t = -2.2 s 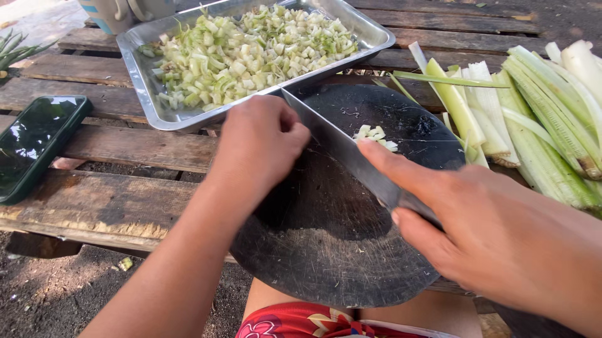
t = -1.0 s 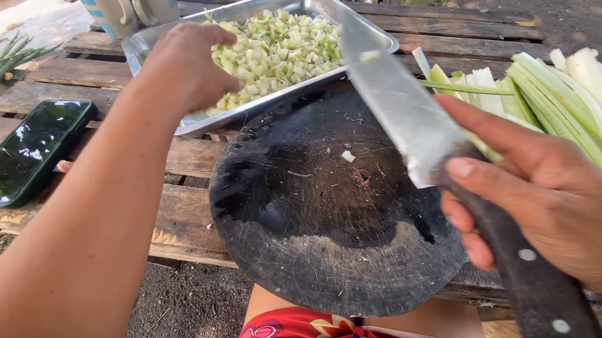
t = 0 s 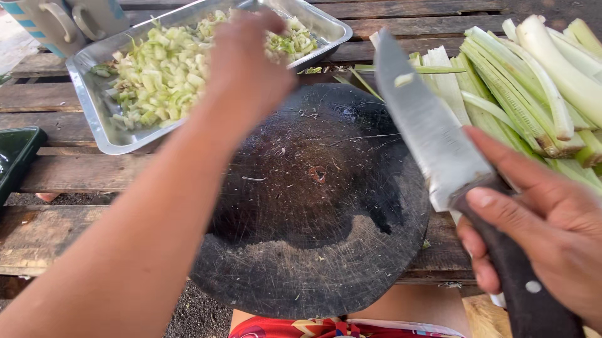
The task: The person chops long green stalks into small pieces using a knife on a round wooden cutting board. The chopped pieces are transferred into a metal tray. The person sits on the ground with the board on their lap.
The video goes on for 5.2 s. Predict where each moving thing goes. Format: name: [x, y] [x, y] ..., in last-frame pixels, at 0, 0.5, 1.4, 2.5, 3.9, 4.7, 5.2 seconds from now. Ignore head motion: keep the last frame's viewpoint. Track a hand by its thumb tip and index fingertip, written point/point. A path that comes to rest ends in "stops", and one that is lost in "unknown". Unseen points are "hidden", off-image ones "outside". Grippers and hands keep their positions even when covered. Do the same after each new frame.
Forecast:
large knife with dark handle: [453, 167] [583, 142] [557, 147] [444, 166] [355, 171] [359, 170] [380, 191]
long pale green stalk: hidden [425, 120] [417, 106] [274, 127] [223, 183] stops
left hand: [278, 61]/[280, 31] [426, 92]/[396, 52] [422, 101]/[401, 97] [262, 139]/[246, 142] [292, 144]/[288, 135] [288, 147]/[283, 136] [290, 148]/[288, 137]
right hand: [481, 198]/[482, 145] outside [574, 180]/[592, 128] [466, 200]/[464, 144] [376, 204]/[350, 139] [373, 199]/[351, 133] [418, 229]/[382, 161]

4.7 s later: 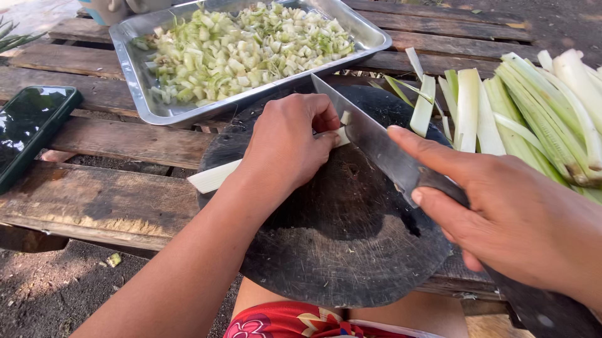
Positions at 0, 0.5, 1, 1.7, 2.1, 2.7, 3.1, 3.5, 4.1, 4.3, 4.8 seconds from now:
large knife with dark handle: [403, 169] [420, 192] [403, 186] [411, 176] [439, 211] [400, 190] [417, 178] [416, 200] [389, 186] [412, 205] [416, 199]
left hand: [330, 138]/[327, 127] [332, 139]/[331, 129] [325, 138]/[328, 129] [334, 152]/[328, 133] [334, 150]/[325, 136] [324, 148]/[317, 140] [328, 152]/[324, 143] [328, 151]/[324, 139] [329, 150]/[321, 144] [328, 150]/[321, 146] [317, 164]/[314, 155]
right hand: [414, 199]/[397, 132] [455, 233]/[424, 165] [440, 232]/[415, 163] [431, 207]/[413, 146] [474, 255]/[441, 182] [420, 230]/[392, 156] [439, 215]/[418, 150] [448, 241]/[418, 172] [423, 231]/[401, 162] [445, 254]/[419, 179] [450, 240]/[416, 170]

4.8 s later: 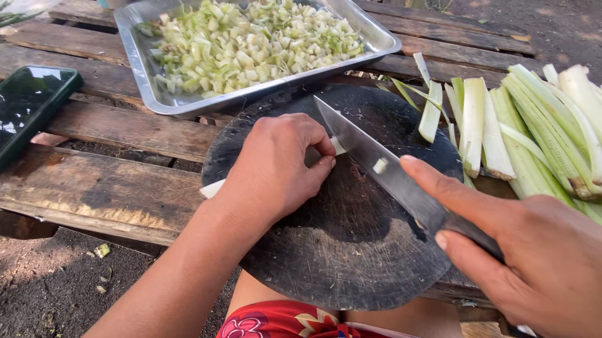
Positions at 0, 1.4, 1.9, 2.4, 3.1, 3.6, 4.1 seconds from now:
large knife with dark handle: [421, 202] [388, 176] [432, 223] [402, 174] [435, 211] [413, 201] [385, 167]
long pale green stalk: [273, 168] [277, 158] [274, 161] [270, 166] [326, 145] [323, 147] [320, 148]
left hand: [324, 162]/[322, 153] [334, 149]/[329, 138] [332, 152]/[326, 143] [328, 158]/[319, 142] [342, 153]/[338, 139] [339, 151]/[337, 135] [333, 153]/[331, 145]
right hand: [454, 244]/[422, 173] [409, 215]/[390, 141] [458, 269]/[433, 191] [416, 207]/[397, 137] [465, 251]/[435, 182] [447, 246]/[422, 172] [401, 198]/[377, 131]

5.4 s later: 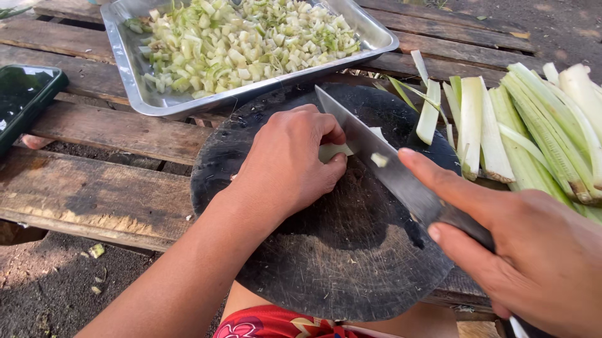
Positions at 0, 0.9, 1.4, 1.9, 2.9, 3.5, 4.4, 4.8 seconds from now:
large knife with dark handle: [416, 195] [397, 171] [457, 225] [389, 174] [437, 194] [431, 223] [403, 202] [418, 206]
long pale green stalk: [327, 152] [325, 149] [321, 151] [321, 150] [309, 155] [325, 152] [312, 159] [316, 154]
left hand: [340, 158]/[335, 143] [343, 152]/[336, 142] [338, 154]/[333, 143] [335, 155]/[331, 145] [321, 162]/[319, 153] [338, 160]/[334, 149] [327, 164]/[324, 153] [327, 160]/[324, 143]
right hand: [442, 236]/[416, 163] [421, 213]/[398, 142] [494, 273]/[471, 199] [400, 212]/[383, 141] [449, 227]/[429, 160] [456, 270]/[433, 188] [440, 247]/[410, 172] [457, 252]/[429, 179]

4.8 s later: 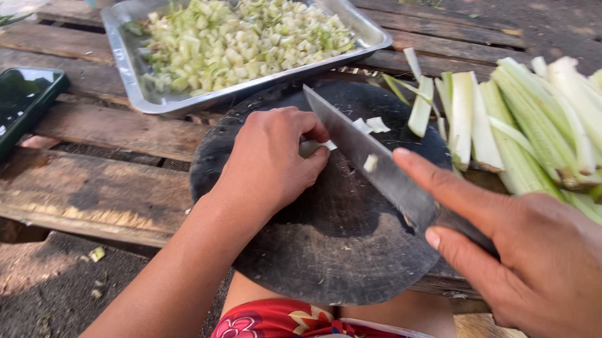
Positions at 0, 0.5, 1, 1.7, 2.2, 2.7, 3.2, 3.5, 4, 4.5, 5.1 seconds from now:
large knife with dark handle: [410, 197] [397, 193] [421, 220] [417, 200] [425, 210] [386, 184] [377, 167] [399, 176] [421, 208] [379, 182] [386, 178]
left hand: [321, 153]/[318, 137] [325, 157]/[322, 139] [325, 152]/[321, 139] [324, 154]/[320, 139] [326, 153]/[322, 140] [323, 148]/[319, 134] [322, 157]/[318, 142] [320, 150]/[317, 138] [323, 150]/[320, 143] [319, 152]/[313, 143] [305, 154]/[303, 137]
right hand: [448, 242]/[421, 171] [423, 238]/[402, 160] [438, 263]/[413, 180] [438, 232]/[414, 161] [453, 252]/[424, 172] [413, 222]/[391, 149] [396, 204]/[374, 134] [422, 212]/[402, 146] [451, 252]/[425, 175] [392, 220]/[376, 145] [409, 217]/[391, 147]

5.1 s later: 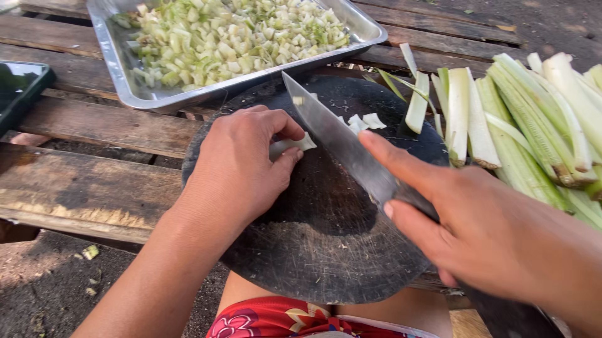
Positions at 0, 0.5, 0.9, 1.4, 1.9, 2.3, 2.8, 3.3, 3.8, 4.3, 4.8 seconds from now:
large knife with dark handle: [376, 178] [409, 189] [399, 205] [373, 178] [401, 207] [372, 184] [449, 195] [476, 196] [429, 202] [409, 209] [378, 187]
long pale green stalk: [290, 146] [298, 141] [299, 141] [297, 144] [296, 145] [292, 146] [293, 143] [298, 144] stops
left hand: [295, 155]/[293, 137] [308, 149]/[305, 137] [311, 148]/[310, 138] [311, 150]/[308, 138] [308, 150]/[307, 140] [306, 148]/[304, 139] [299, 147]/[301, 125] [322, 138]/[349, 101] [301, 153]/[304, 131] [308, 142]/[310, 132] [314, 152]/[308, 134]
right hand: [399, 218]/[382, 148] [431, 226]/[417, 166] [423, 251]/[402, 172] [391, 216]/[373, 141] [438, 253]/[411, 177] [386, 223]/[373, 146] [453, 225]/[424, 152] [503, 227]/[495, 172] [445, 237]/[441, 175] [433, 256]/[415, 185] [400, 225]/[380, 151]

